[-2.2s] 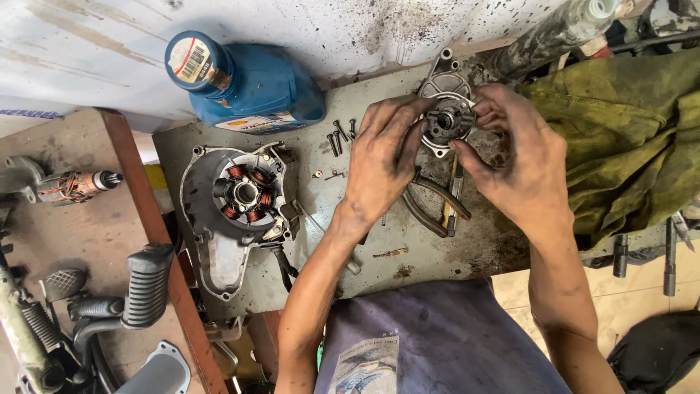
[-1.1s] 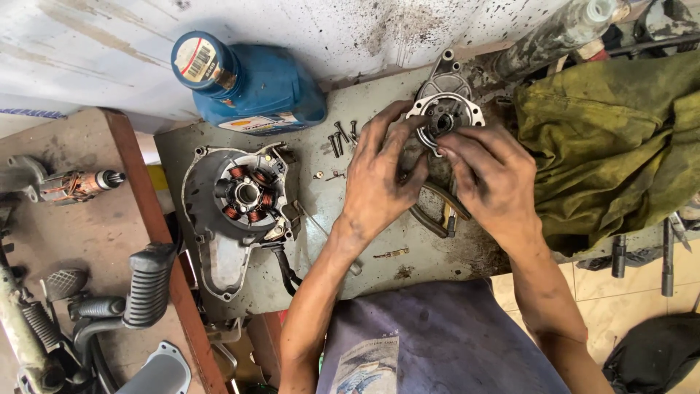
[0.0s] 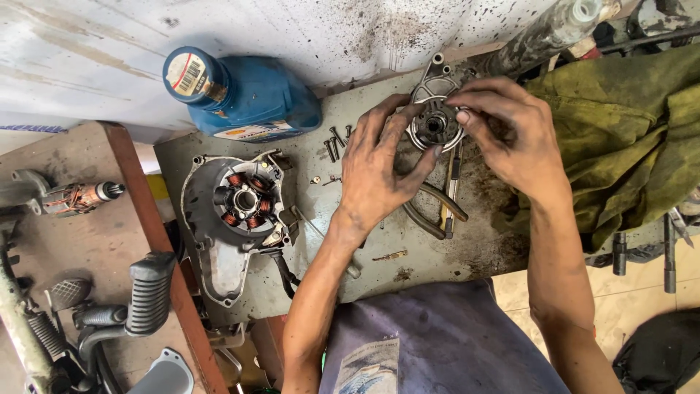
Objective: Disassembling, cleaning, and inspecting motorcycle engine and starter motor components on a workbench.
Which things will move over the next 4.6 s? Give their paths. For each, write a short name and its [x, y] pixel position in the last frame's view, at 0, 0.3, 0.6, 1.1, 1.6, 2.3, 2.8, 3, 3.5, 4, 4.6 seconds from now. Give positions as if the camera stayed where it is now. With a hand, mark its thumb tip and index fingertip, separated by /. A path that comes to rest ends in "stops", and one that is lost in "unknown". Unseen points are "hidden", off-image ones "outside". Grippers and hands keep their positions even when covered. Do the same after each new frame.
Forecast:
left hand: [436, 155]/[417, 104] [429, 147]/[418, 105] [433, 151]/[417, 110] [431, 148]/[410, 104] [427, 144]/[410, 105] [428, 147]/[415, 112] [429, 150]/[417, 115] [431, 152]/[416, 116] [427, 148]/[405, 111] [427, 158]/[430, 139] [427, 152]/[434, 138]
right hand: [459, 119]/[452, 103] [454, 126]/[453, 107] [453, 124]/[454, 96] [453, 130]/[440, 104] [454, 116]/[443, 100] [458, 117]/[446, 100] [452, 122]/[445, 102] [449, 124]/[444, 105] [445, 125]/[444, 101] [470, 139]/[471, 129] [473, 147]/[479, 137]

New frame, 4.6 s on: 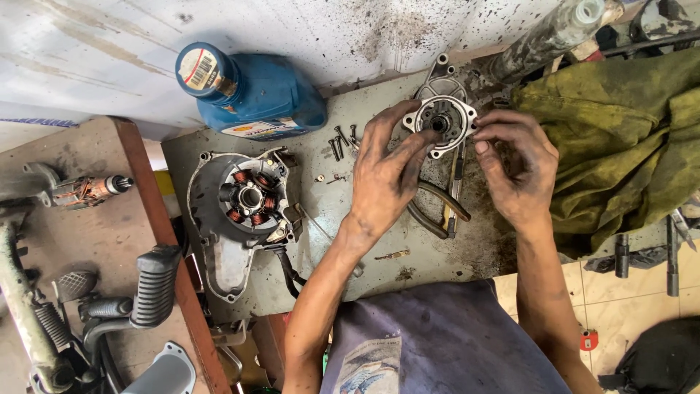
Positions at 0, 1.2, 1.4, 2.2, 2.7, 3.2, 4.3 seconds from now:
copper-wound starter armature: [84, 190] [84, 190] [84, 190] [84, 190] [84, 190] [84, 190] [106, 207]
small black notched ring: hidden [402, 231] [376, 260] [348, 251] hidden hidden hidden
left hand: [430, 149]/[437, 135] [409, 261]/[400, 220] [380, 271]/[375, 248] [385, 271]/[363, 243] [377, 276]/[360, 238] [336, 253]/[326, 242] [355, 250]/[339, 222]
right hand: [476, 144]/[482, 135] [434, 230]/[431, 210] [410, 264]/[406, 250] [389, 248]/[375, 235] [259, 247]/[238, 227] [129, 214]/[73, 198] [136, 217]/[126, 187]

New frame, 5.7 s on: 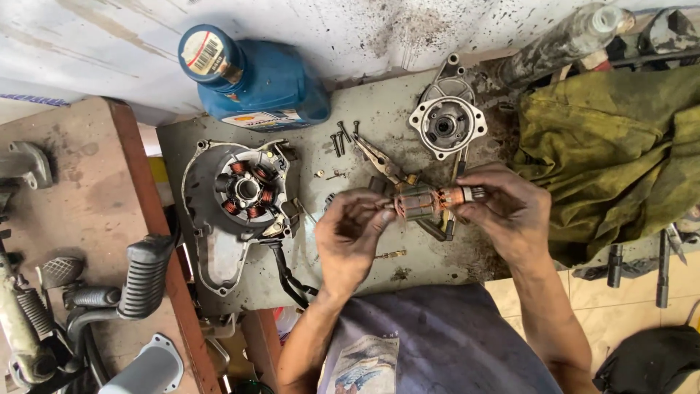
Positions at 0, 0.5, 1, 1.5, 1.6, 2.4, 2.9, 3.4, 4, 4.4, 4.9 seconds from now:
copper-wound starter armature: [429, 201] [444, 174] [478, 142] [471, 142] [468, 140] [466, 125] [455, 120] [453, 109] [454, 115] [458, 113] [450, 111]
left hand: [392, 218]/[383, 198] [421, 179]/[386, 125] [463, 118]/[492, 29] [446, 140]/[495, 33] [445, 136]/[496, 34] [436, 127]/[495, 38] [393, 161]/[413, 88] [445, 176]/[422, 95] [443, 171]/[421, 94] [443, 168]/[423, 94] [444, 138]/[445, 86]
right hand: [462, 209]/[466, 179] [453, 180]/[469, 145] [464, 140]/[480, 101] [461, 145]/[476, 107] [462, 148]/[475, 108] [457, 144]/[473, 97] [463, 137]/[459, 102] [456, 125]/[469, 87] [444, 139]/[475, 94] [450, 132]/[477, 92] [496, 129]/[472, 95]

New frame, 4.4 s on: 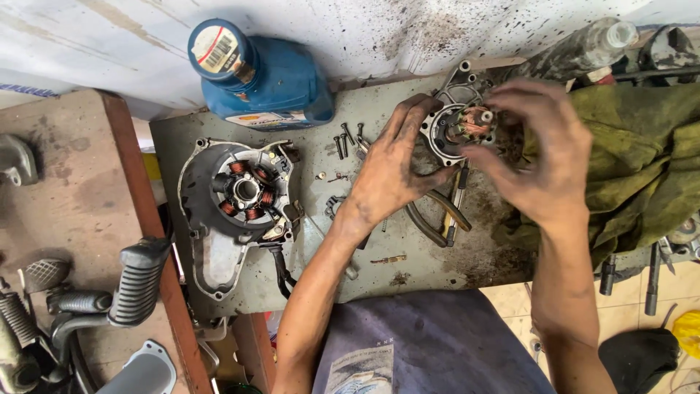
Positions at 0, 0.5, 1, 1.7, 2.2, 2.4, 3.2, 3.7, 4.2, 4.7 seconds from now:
silver starter motor housing: [452, 123] [461, 131] [462, 134] [451, 123] [452, 120] [460, 121] [456, 124] [454, 149] [452, 251] [476, 191]
copper-wound starter armature: [472, 124] [464, 120] [453, 129] [469, 127] [471, 127] [471, 128] [416, 113] [385, 164] [454, 211] [542, 145]
left hand: [452, 176]/[434, 102] [455, 147]/[458, 94] [455, 155]/[455, 95] [434, 180]/[413, 86] [454, 177]/[424, 90] [471, 177]/[446, 77] [471, 159]/[404, 84] [450, 211]/[379, 128] [437, 277]/[445, 162] [469, 236]/[435, 161]
right hand: [462, 141]/[493, 102] [509, 140]/[488, 106] [509, 144]/[459, 109] [509, 108]/[502, 79] [471, 167]/[487, 123] [501, 147]/[521, 117] [487, 151]/[492, 122] [476, 196]/[473, 134] [476, 210]/[448, 160] [549, 164]/[545, 112]

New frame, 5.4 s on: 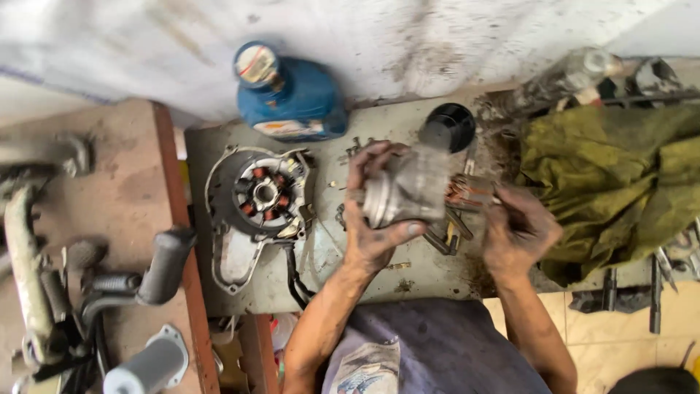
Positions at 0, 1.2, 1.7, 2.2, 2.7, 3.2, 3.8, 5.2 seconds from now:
silver starter motor housing: [407, 188] [408, 198] [405, 197] [396, 188] [397, 189] [398, 190] [393, 184] [413, 192]
copper-wound starter armature: [469, 194] [477, 215] [466, 216] [457, 204] [456, 205] [457, 207] [453, 199] [467, 211]
left hand: [422, 229]/[387, 144] [407, 241]/[398, 174] [399, 234]/[404, 172] [392, 224]/[397, 163] [390, 222]/[397, 163] [394, 222]/[396, 163] [388, 213]/[391, 162] [405, 226]/[407, 170]
right hand: [497, 202]/[505, 191] [504, 227]/[514, 219] [490, 236]/[506, 212] [458, 228]/[483, 209] [451, 240]/[469, 230] [468, 226]/[500, 190] [464, 229]/[499, 189] [459, 233]/[464, 238]

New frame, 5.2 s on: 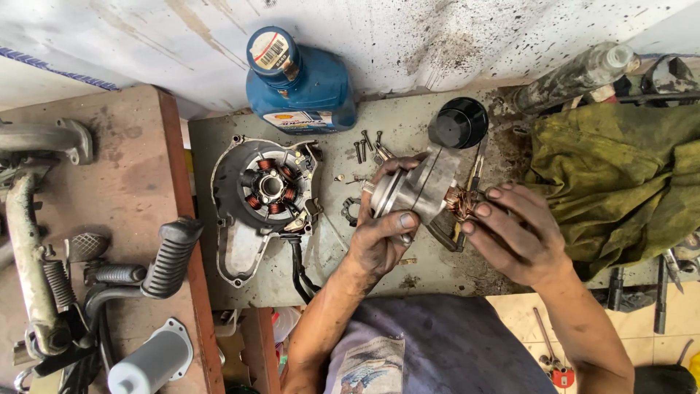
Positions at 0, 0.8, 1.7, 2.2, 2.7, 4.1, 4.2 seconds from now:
silver starter motor housing: [418, 186] [400, 181] [390, 180] [398, 178] [399, 188] [405, 188] [406, 189]
copper-wound starter armature: [472, 206] [466, 204] [455, 199] [463, 199] [466, 213] stops
left hand: [410, 221]/[412, 163] [390, 220]/[394, 157] [382, 212]/[387, 152] [389, 216]/[395, 155] [391, 224]/[402, 163] stops
right hand: [462, 229]/[469, 233] [526, 231]/[514, 226] [547, 256]/[508, 231] [460, 227]/[482, 219] [554, 251]/[528, 232] [500, 240]/[513, 196] [469, 239]/[502, 200]

